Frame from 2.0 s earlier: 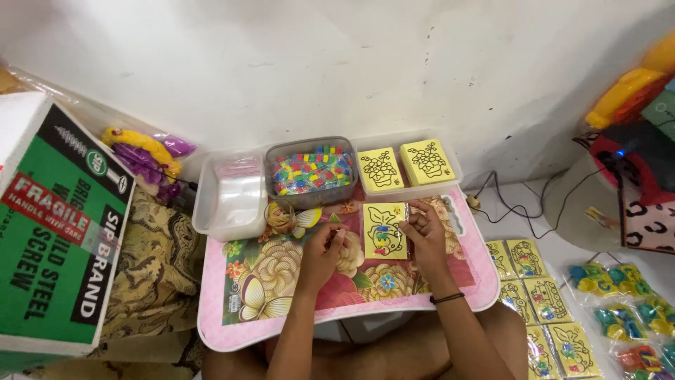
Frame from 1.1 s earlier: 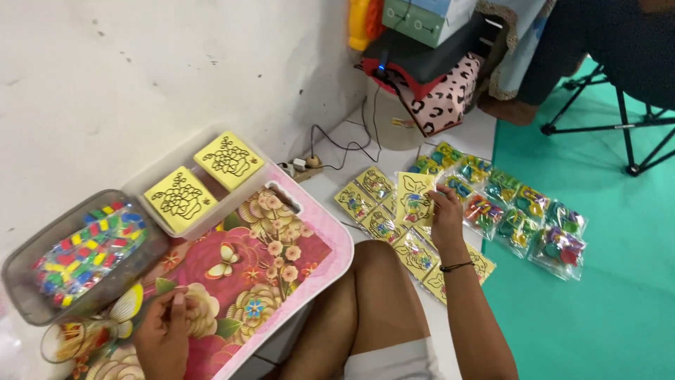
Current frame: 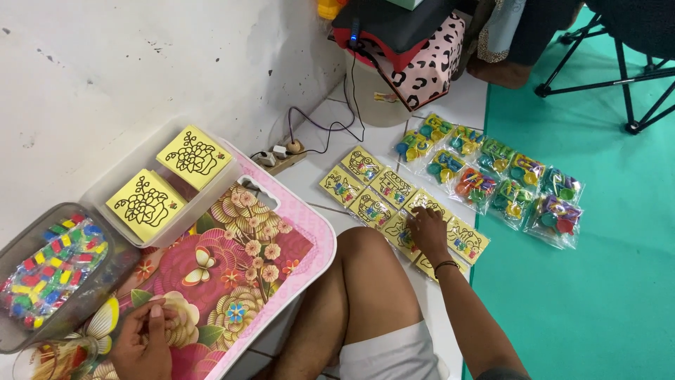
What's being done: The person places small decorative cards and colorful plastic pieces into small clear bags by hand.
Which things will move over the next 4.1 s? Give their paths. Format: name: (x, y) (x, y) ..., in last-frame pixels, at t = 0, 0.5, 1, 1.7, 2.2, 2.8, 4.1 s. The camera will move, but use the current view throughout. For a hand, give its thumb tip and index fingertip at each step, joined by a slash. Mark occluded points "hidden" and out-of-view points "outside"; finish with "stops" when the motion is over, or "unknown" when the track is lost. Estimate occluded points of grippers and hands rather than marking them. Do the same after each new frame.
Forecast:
left hand: (158, 310)/(162, 306) (162, 310)/(165, 304) (163, 309)/(166, 304) (164, 307)/(169, 305) (165, 307)/(169, 304) (164, 306)/(168, 302) (168, 302)/(172, 295)
right hand: (410, 220)/(413, 211) (399, 251)/(398, 229) (400, 252)/(395, 233) (400, 253)/(395, 233) (403, 249)/(399, 228) (409, 239)/(405, 220) (377, 189)/(373, 178)

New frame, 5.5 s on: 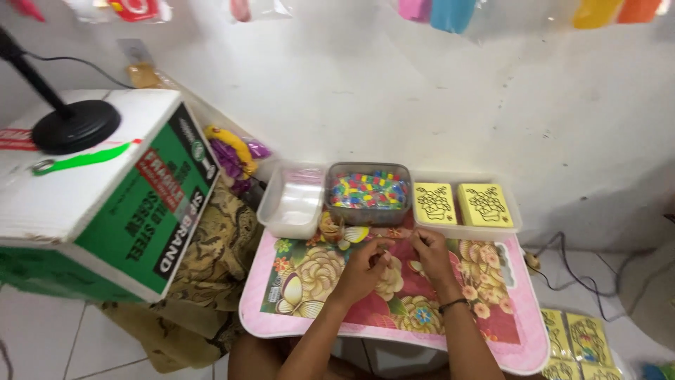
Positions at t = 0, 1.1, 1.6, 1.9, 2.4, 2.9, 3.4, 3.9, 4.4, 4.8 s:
small clear plastic bag: (299, 198) (299, 198) (302, 197) (299, 196) (304, 173) (409, 232) (397, 245) (400, 235) stops
left hand: (385, 256)/(395, 244) (314, 215)/(300, 220) (314, 214)/(299, 213) (312, 216)/(299, 214) (298, 186)/(312, 176) (380, 234)/(397, 231) (376, 247)/(397, 240) (379, 253)/(378, 219) (378, 240)/(384, 246) (377, 237)/(376, 252)
right hand: (409, 236)/(416, 251) (412, 227)/(413, 239) (411, 227)/(414, 239) (411, 227)/(411, 237) (406, 230)/(409, 241) (448, 224)/(441, 241) (417, 231)/(417, 231) (431, 223)/(429, 224) stops

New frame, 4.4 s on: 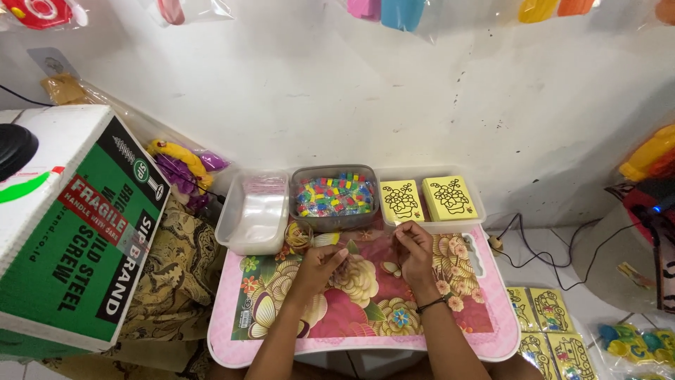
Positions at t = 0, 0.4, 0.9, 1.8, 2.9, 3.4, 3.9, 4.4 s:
left hand: (345, 252)/(352, 257) (344, 249)/(343, 265) (344, 249)/(339, 268) (342, 247)/(344, 263) (324, 239)/(346, 253) (341, 249)/(345, 263) (335, 245)/(343, 263) (345, 254)/(344, 262)
right hand: (400, 230)/(399, 232) (397, 233)/(395, 236) (400, 233)/(393, 236) (400, 232)/(395, 235) (395, 233)/(381, 225) (394, 234)/(381, 243) (400, 225)/(382, 228) (398, 228)/(381, 232)

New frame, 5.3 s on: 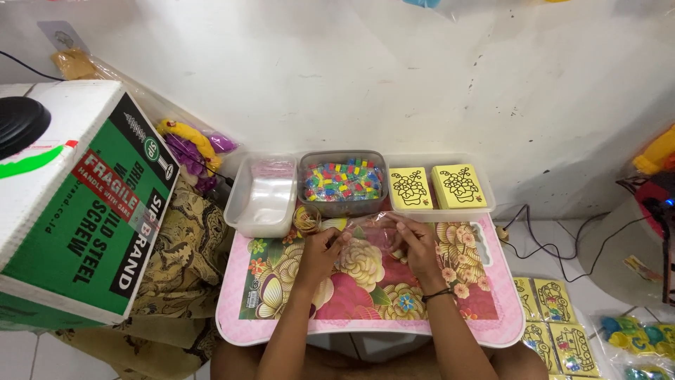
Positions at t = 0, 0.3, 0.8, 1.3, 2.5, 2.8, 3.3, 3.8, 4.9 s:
small clear plastic bag: (373, 235) (375, 235) (372, 231) (370, 232) (361, 220) (361, 229) (362, 232) (365, 240) (365, 239)
yellow card with flower drawing: (409, 188) (409, 188) (409, 188) (409, 188) (423, 173) (436, 181) (421, 210) (431, 207) (422, 215)
left hand: (349, 235)/(348, 247) (348, 235)/(347, 249) (347, 231)/(343, 251) (342, 228)/(344, 251) (339, 227)/(350, 241) (336, 230)/(341, 250) (338, 229)/(342, 250) (342, 232)/(345, 249) (347, 232)/(345, 257)
right hand: (401, 226)/(387, 212) (412, 216)/(392, 220) (436, 217)/(418, 210) (447, 203)/(442, 197) (433, 183)/(438, 186) (438, 202)/(480, 172) (431, 221)/(444, 207) (431, 226)/(444, 208) (426, 228)/(438, 213)

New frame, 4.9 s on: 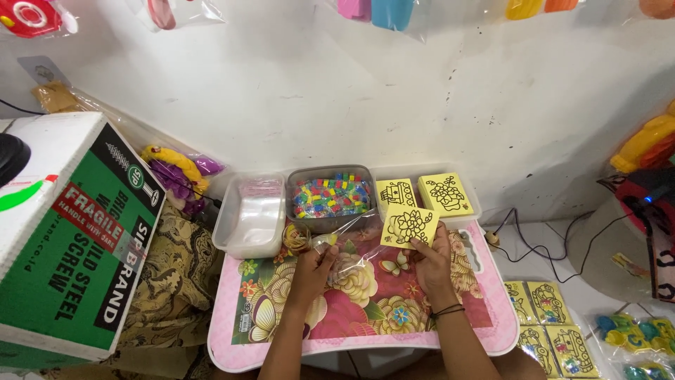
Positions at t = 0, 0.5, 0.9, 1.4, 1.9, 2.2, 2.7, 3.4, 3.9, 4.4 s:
yellow card with flower drawing: (409, 226) (408, 228) (408, 230) (406, 233) (395, 239) (394, 240) (387, 237) (372, 241) (367, 245) (363, 247)
left hand: (335, 247)/(335, 273) (336, 249)/(338, 268) (338, 249)/(336, 269) (335, 247)/(339, 262) (340, 252)/(340, 265) (342, 252)/(337, 268) (343, 253)/(343, 261) stops
right hand: (413, 238)/(425, 222) (413, 237)/(424, 223) (416, 239)/(425, 222) (415, 241)/(422, 223) (404, 240)/(406, 225) (396, 245)/(405, 232) (395, 242)/(403, 239) (398, 240)/(400, 234) (394, 242)/(395, 234) (389, 249)/(391, 240)

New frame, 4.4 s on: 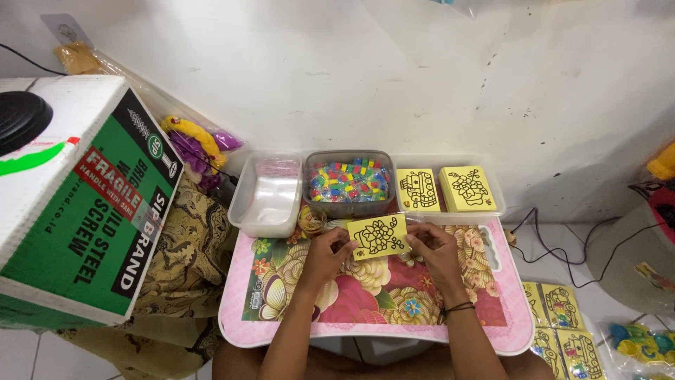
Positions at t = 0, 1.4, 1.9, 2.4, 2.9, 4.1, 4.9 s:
left hand: (357, 244)/(355, 245) (348, 234)/(355, 245) (346, 236)/(355, 236) (346, 235)/(356, 239) (346, 235)/(356, 238) (351, 239)/(357, 236) (364, 263)/(357, 229)

